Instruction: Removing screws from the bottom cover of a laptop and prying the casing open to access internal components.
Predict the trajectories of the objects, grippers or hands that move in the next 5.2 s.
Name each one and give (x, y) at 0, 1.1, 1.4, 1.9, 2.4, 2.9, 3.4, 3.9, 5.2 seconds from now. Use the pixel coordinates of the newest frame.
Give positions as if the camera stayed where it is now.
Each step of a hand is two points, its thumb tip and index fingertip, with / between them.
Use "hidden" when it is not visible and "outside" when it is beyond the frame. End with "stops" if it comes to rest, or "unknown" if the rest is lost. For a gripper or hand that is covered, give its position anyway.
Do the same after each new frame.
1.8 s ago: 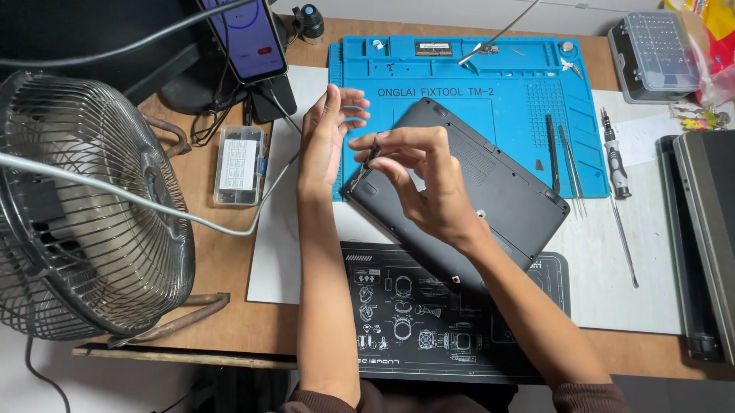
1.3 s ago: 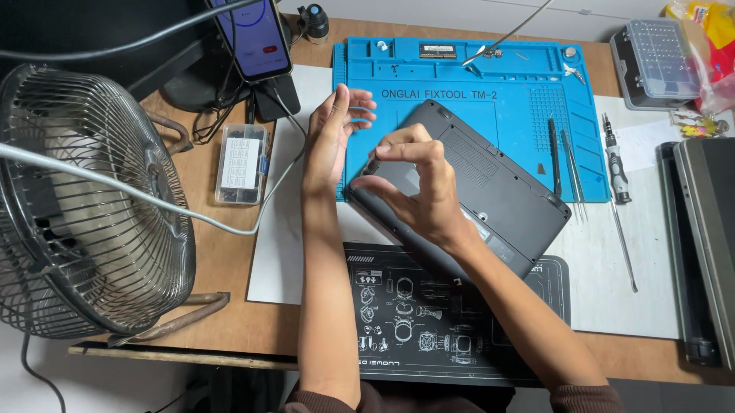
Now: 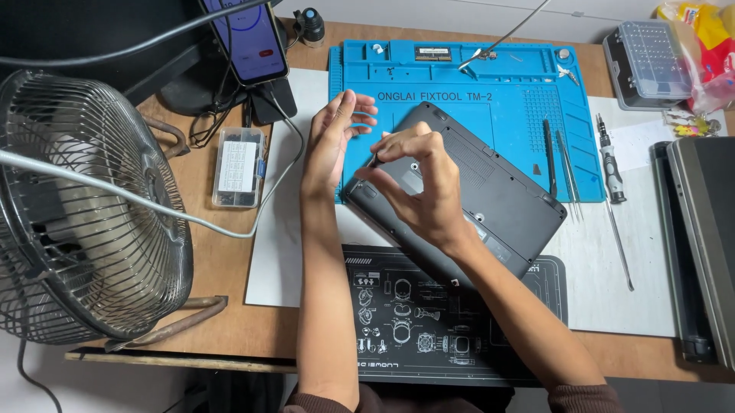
black precision screwdriver with blue cap: (372, 162) (367, 164) (368, 152) (415, 118) (418, 109) (411, 94) (416, 88) (419, 77) (406, 83)
left hand: (349, 92)/(372, 101) (358, 93)/(375, 103) (359, 92)/(375, 104) (363, 95)/(377, 107) (380, 106)/(393, 117) (395, 113)/(408, 106) (423, 84)/(437, 79) (426, 80)/(434, 80) (426, 86)/(398, 81)
right hand: (364, 170)/(382, 153) (364, 175)/(371, 164) (373, 157)/(379, 136) (437, 104)/(453, 85) (425, 83)/(454, 78) (407, 60)/outside (403, 48)/outside outside outside

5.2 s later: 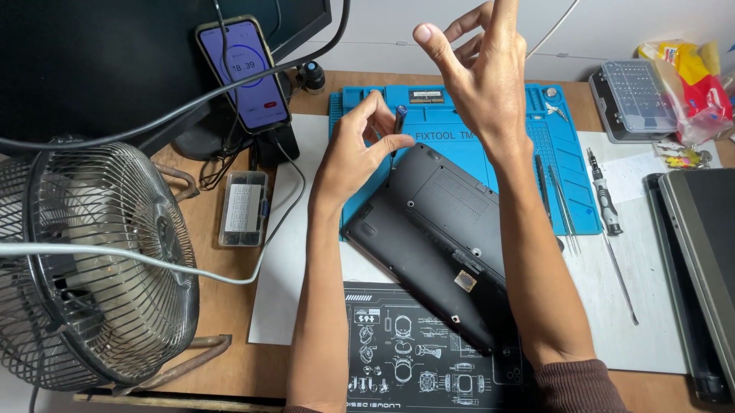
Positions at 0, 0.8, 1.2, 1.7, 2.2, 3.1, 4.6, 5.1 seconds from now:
black precision screwdriver with blue cap: (396, 135) (416, 149) (404, 143) (405, 143) (396, 142) (392, 140) (401, 141) (407, 145)
left hand: (415, 137)/(389, 134) (421, 154)/(424, 152) (416, 154)/(401, 147) (411, 150)/(421, 149) (414, 155)/(388, 149) (411, 152)/(384, 146) (418, 160)/(397, 145) (425, 172)/(413, 159)
right hand: (422, 32)/outside (423, 32)/outside (424, 28)/outside (423, 26)/outside (421, 26)/outside (423, 26)/(456, 2) (391, 151)/(394, 116) (397, 150)/(397, 133)

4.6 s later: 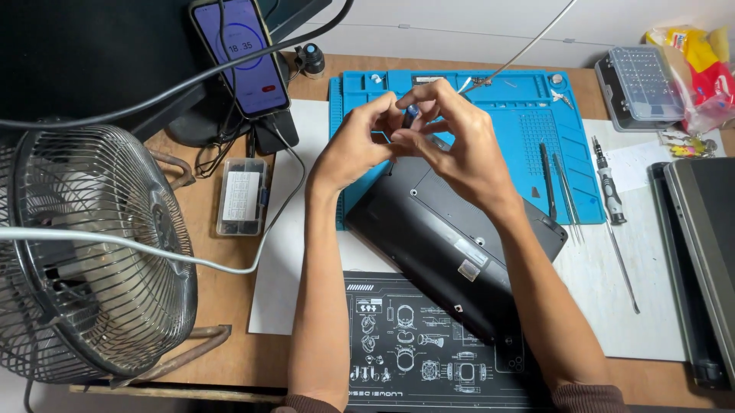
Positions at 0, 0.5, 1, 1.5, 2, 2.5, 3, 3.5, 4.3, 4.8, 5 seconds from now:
black precision screwdriver with blue cap: (405, 127) (411, 132) (439, 116) (482, 94) (489, 91) (506, 87) (500, 89) (499, 92) (622, 188) (631, 270) (619, 273)
left hand: (422, 147)/(401, 131) (430, 160)/(417, 146) (400, 171)/(398, 158) (417, 160)/(413, 159) (422, 150)/(416, 152) (419, 151)/(410, 149) (422, 151)/(414, 150) (425, 151)/(420, 151) (524, 208)/(519, 213) (553, 281)/(550, 281) (548, 281)/(548, 284)
right hand: (395, 138)/(400, 100) (402, 136)/(402, 119) (447, 107)/(455, 70) (495, 83)/(517, 46) (505, 81)/(528, 45) (525, 72)/(556, 35) (519, 74)/(550, 39) (516, 76)/(547, 39) (641, 181)/(706, 173) (644, 268)/(700, 263) (625, 274)/(675, 268)

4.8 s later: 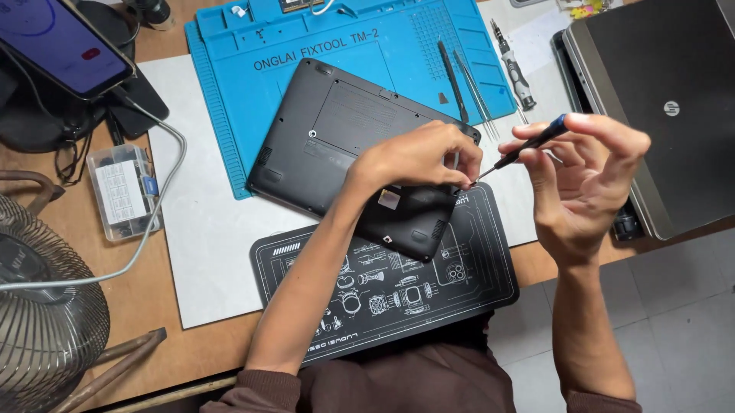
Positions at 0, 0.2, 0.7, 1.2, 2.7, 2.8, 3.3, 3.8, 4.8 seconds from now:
black precision screwdriver with blue cap: (517, 153) (510, 159) (514, 169) (516, 171) (513, 168) (511, 175) (507, 166) (436, 152) (423, 142)
left hand: (469, 186)/(465, 188) (467, 188)/(466, 191) (478, 182)/(499, 176) (510, 197)/(536, 165) (482, 167)/(481, 163) (476, 161)/(474, 158) (461, 148)/(463, 149) (416, 139)/(427, 138) (401, 148)/(414, 148)
right hand: (529, 147)/(574, 125) (517, 159)/(556, 137) (535, 166)/(568, 161) (526, 170)/(565, 163) (535, 159)/(563, 151) (531, 162)/(576, 162) (524, 161)/(570, 152) (458, 151)/(492, 140) (445, 135)/(466, 121)

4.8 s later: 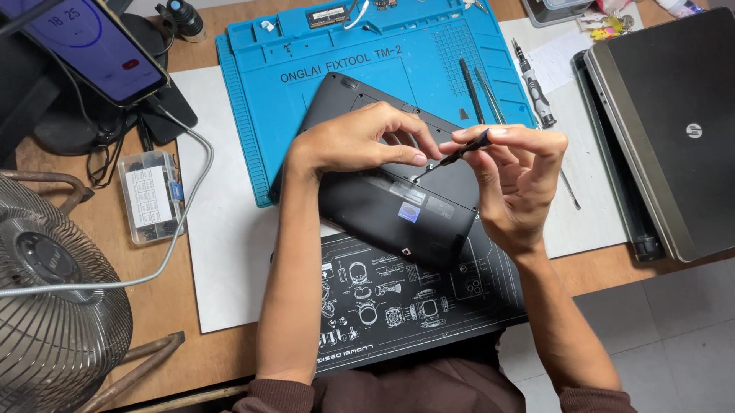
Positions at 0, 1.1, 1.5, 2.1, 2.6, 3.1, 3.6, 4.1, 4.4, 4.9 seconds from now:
black precision screwdriver with blue cap: (452, 157) (483, 98) (471, 80) (473, 87) (483, 83) (468, 87) (460, 84) (466, 72) (470, 55) (476, 41)
left hand: (427, 161)/(439, 162) (458, 114)/(476, 101) (481, 98)/(485, 79) (492, 105)/(492, 76) (500, 108)/(449, 96) (490, 125)/(456, 95) (384, 87)/(382, 65) (401, 108)/(402, 90) (410, 129)/(410, 113) (421, 107)/(417, 112)
right hand: (475, 152)/(498, 139) (485, 73)/(528, 67) (488, 65)/(504, 46) (499, 83)/(486, 65) (478, 91)/(472, 80) (461, 92)/(452, 89) (469, 75)/(449, 75) (477, 60)/(471, 52) (498, 18)/outside outside

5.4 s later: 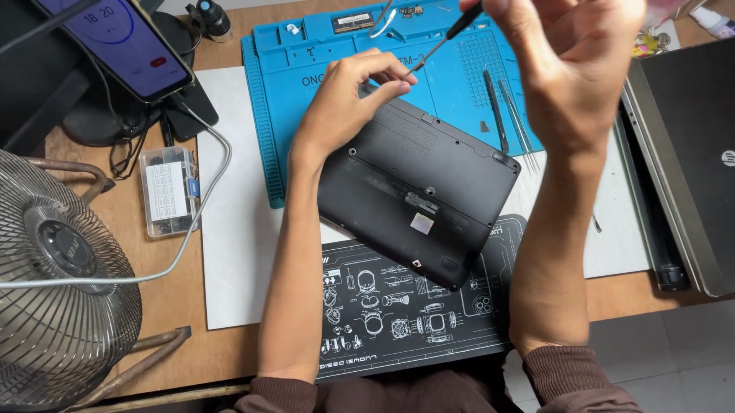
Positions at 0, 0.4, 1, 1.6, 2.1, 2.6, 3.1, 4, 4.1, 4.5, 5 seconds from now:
black precision screwdriver with blue cap: (452, 32) (406, 40) (369, 30) (363, 31) (345, 21) (347, 24) (352, 25) (355, 30) (358, 28) (362, 29) (352, 33)
left hand: (410, 85)/(414, 86) (394, 81)/(396, 83) (363, 63)/(368, 70) (357, 68)/(366, 71) (352, 57)/(359, 48) (359, 33)/(350, 45) (359, 37)/(348, 13) (365, 41)/(355, 41) (366, 41)/(360, 38) (370, 43)/outside (367, 41)/(357, 17)
right hand: outside (415, 12)/(428, 2) (382, 28)/outside (376, 30)/outside (353, 5)/outside (344, 14)/outside (357, 11)/outside (358, 14)/outside (361, 9)/outside (365, 4)/outside (348, 18)/(363, 4)

